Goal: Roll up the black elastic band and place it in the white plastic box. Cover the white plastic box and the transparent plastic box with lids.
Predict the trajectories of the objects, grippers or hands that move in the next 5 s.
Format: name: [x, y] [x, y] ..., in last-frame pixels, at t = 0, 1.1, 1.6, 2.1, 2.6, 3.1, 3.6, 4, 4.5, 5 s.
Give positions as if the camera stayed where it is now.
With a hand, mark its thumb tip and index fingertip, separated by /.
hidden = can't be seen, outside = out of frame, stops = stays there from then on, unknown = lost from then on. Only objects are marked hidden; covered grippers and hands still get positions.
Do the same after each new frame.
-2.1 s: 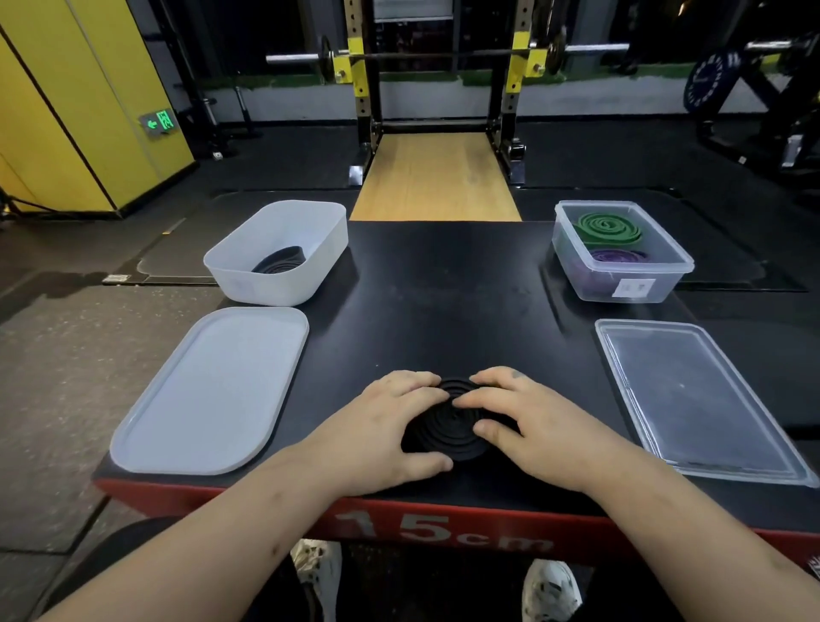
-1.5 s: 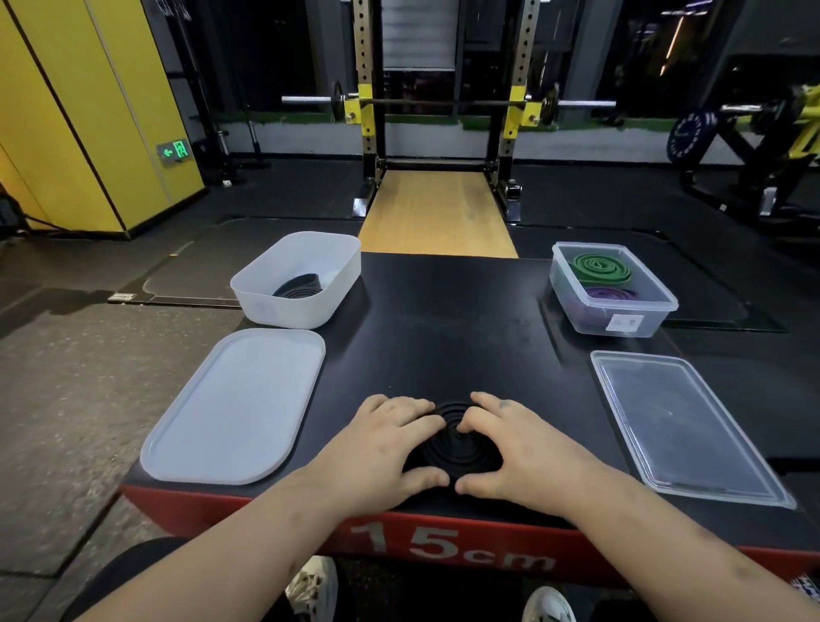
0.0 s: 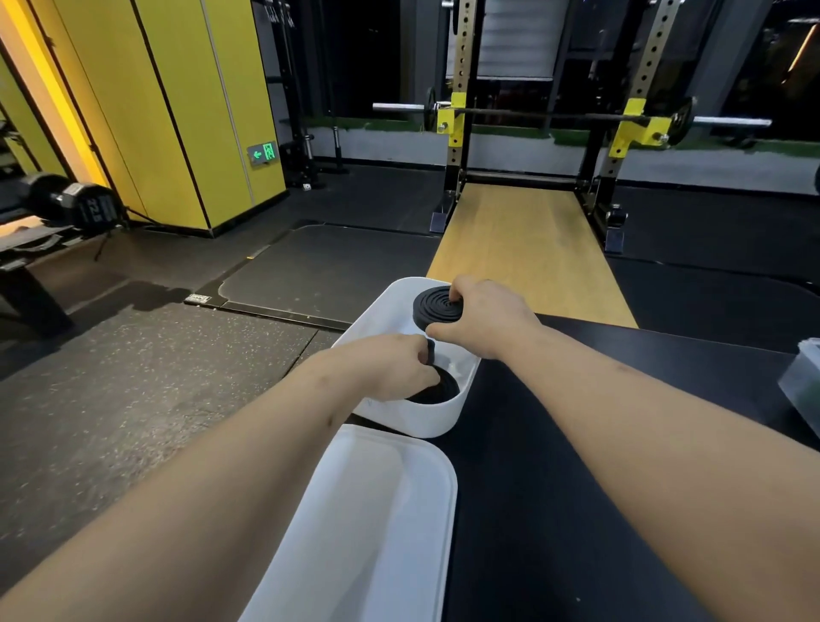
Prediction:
rolled black elastic band: [438, 308] [438, 338] outside outside outside outside outside outside outside hidden
rolled black elastic band: [430, 383] [432, 391] outside stops
white plastic box: [410, 359] [410, 359] [434, 364] [569, 409] outside outside outside outside outside hidden
white plastic lid: [365, 532] [365, 532] [365, 532] [365, 532] [365, 532] [365, 532] [320, 563] [322, 556] [576, 414] [782, 583]
left hand: [431, 370]/[422, 369] [429, 348]/[409, 366] [388, 345]/[384, 343] [549, 417]/[522, 384] outside/[623, 517] outside outside/[411, 613] outside outside/[622, 534] outside
right hand: [430, 327]/[455, 303] [455, 352]/[435, 344] [478, 370]/[471, 333] [639, 418]/[612, 358] outside/[741, 515] outside outside/[787, 620] outside outside outside

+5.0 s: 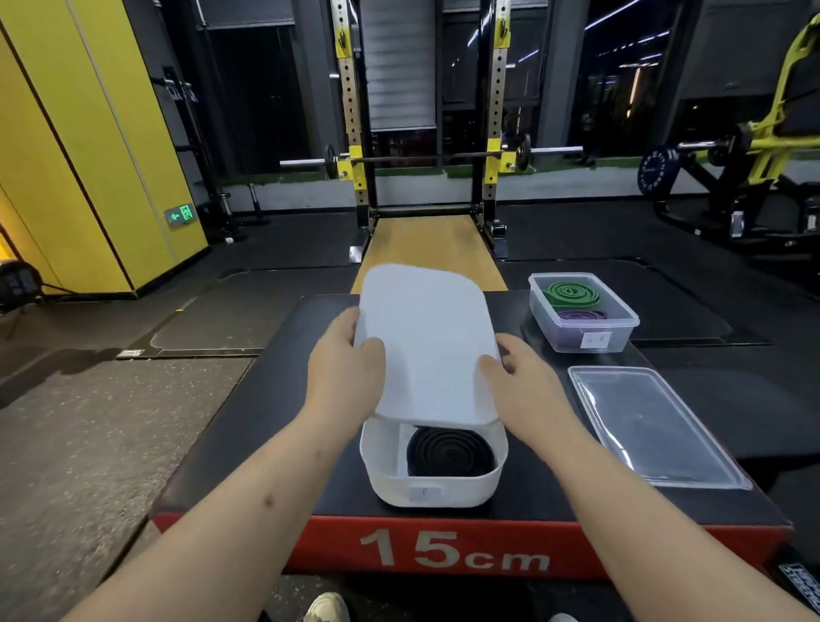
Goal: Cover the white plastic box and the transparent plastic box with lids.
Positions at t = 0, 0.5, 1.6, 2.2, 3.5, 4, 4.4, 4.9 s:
white plastic lid: [427, 345] [434, 404] [435, 412] [437, 421] [434, 413] stops
left hand: [363, 346]/[385, 329] [377, 406]/[377, 392] [410, 393]/[393, 386] [415, 364]/[418, 341] [424, 411]/[428, 375] [418, 418]/[420, 383] [425, 424]/[424, 388] [413, 431]/[405, 387]
right hand: [488, 358]/[481, 342] [494, 399]/[498, 401] [464, 390]/[467, 370] [446, 364]/[442, 343] [459, 407]/[448, 366] [457, 420]/[445, 374] [446, 426]/[438, 379] [455, 431]/[454, 383]

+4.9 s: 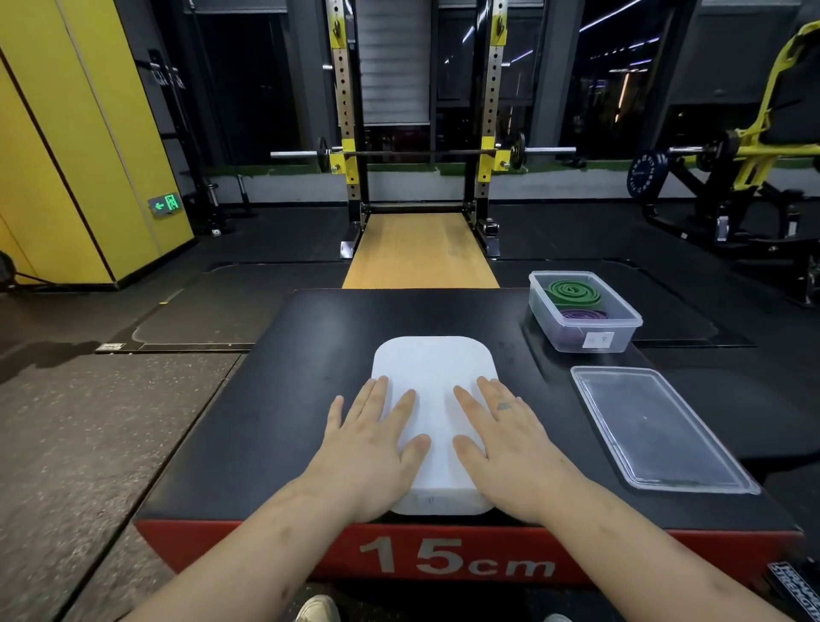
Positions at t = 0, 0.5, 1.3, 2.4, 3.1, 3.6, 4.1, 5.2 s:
white plastic box: [439, 501] [439, 501] [439, 501] [439, 501] [439, 501] [451, 491] [415, 465] [327, 355]
white plastic lid: [436, 412] [436, 411] [436, 411] [436, 411] [435, 406] [437, 402] [407, 385] [326, 304]
left hand: [419, 430]/[408, 385] [425, 409]/[414, 387] [419, 384]/[403, 347] [416, 364]/[417, 333] [428, 430]/[417, 386] [442, 455]/[422, 399] [403, 428]/[389, 382] [317, 319]/[316, 304]
right hand: [461, 431]/[459, 381] [473, 411]/[463, 387] [457, 378]/[464, 344] [444, 363]/[443, 332] [463, 427]/[459, 382] [459, 454]/[472, 394] [418, 427]/[436, 377] [320, 318]/[342, 299]

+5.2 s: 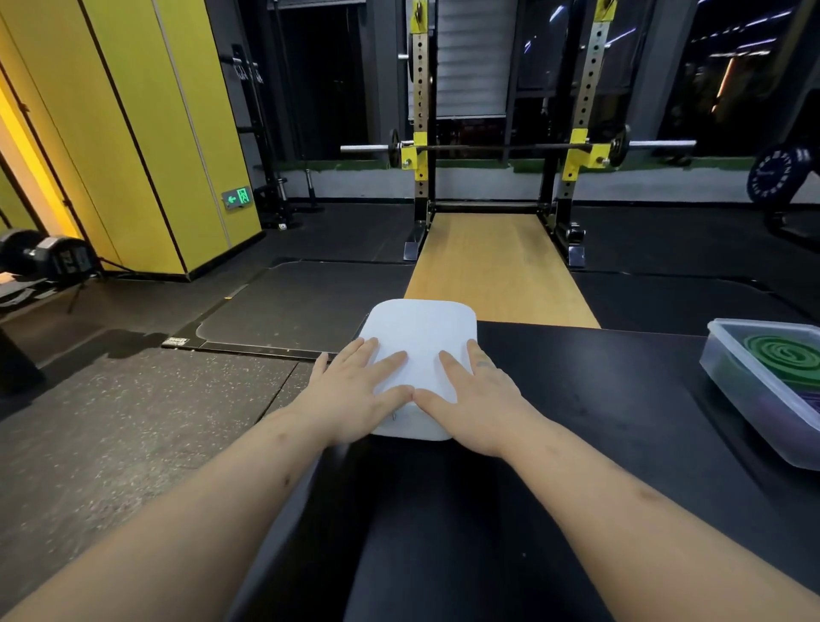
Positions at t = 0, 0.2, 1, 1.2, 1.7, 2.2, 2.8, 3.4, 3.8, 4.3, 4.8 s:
white plastic box: [415, 423] [411, 408] [404, 380] stops
white plastic lid: [418, 353] [414, 341] [408, 334] stops
transparent plastic box: [773, 387] [773, 387] [773, 387] [773, 387] [756, 389] [742, 388] [655, 411] [617, 498] [621, 539] [629, 545] [645, 556]
left hand: [411, 385]/[404, 350] [408, 369]/[401, 338] [528, 370]/[524, 383] [676, 398]/[647, 430] outside outside/[808, 414] [744, 484]/[704, 456] outside outside outside/[653, 540] outside/[652, 542]
right hand: [417, 385]/[443, 349] [411, 369]/[438, 337] [600, 403]/[575, 393] [704, 398]/[691, 408] outside outside [797, 472]/[802, 418] outside/[801, 576] outside outside outside

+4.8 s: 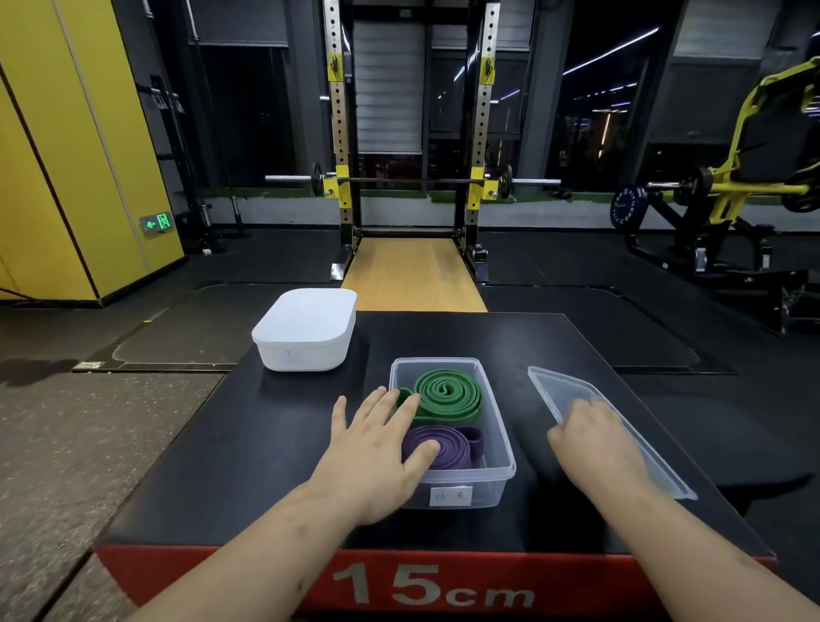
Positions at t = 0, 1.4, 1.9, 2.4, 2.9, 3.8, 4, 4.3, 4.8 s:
transparent plastic box: [450, 432] [446, 476] [443, 467] [443, 470] [445, 469] [449, 490] stops
transparent plastic lid: [612, 430] [443, 402] [443, 413] [444, 417] [444, 416] [445, 421] stops
left hand: [430, 434]/[414, 388] [405, 464]/[396, 401] [406, 477]/[397, 418] [405, 453]/[407, 411] [416, 439]/[409, 428] [433, 392]/[412, 365] [435, 393]/[420, 361] [435, 381]/[427, 353] [433, 381]/[430, 354]
right hand: [567, 427]/[574, 431] [499, 404]/[494, 380] [502, 415]/[491, 394] [500, 418]/[488, 393] [503, 420]/[501, 426] [462, 387]/[467, 357] [460, 387]/[465, 358] [455, 382]/[453, 349] [459, 379]/[447, 346]

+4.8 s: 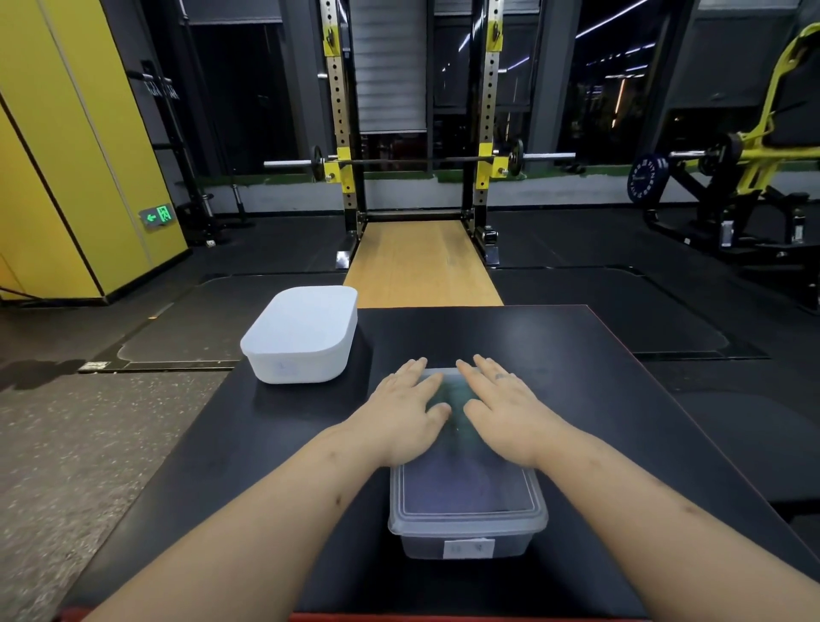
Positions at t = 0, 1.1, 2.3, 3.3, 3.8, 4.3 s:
left hand: [444, 401]/[439, 366] [447, 462]/[437, 410] [436, 495]/[416, 427] [446, 437]/[424, 383] [448, 417]/[429, 367] [442, 402]/[432, 365]
right hand: [474, 398]/[459, 357] [482, 443]/[478, 396] [491, 484]/[491, 424] [491, 424]/[485, 377] [480, 405]/[478, 369] [471, 399]/[466, 360]

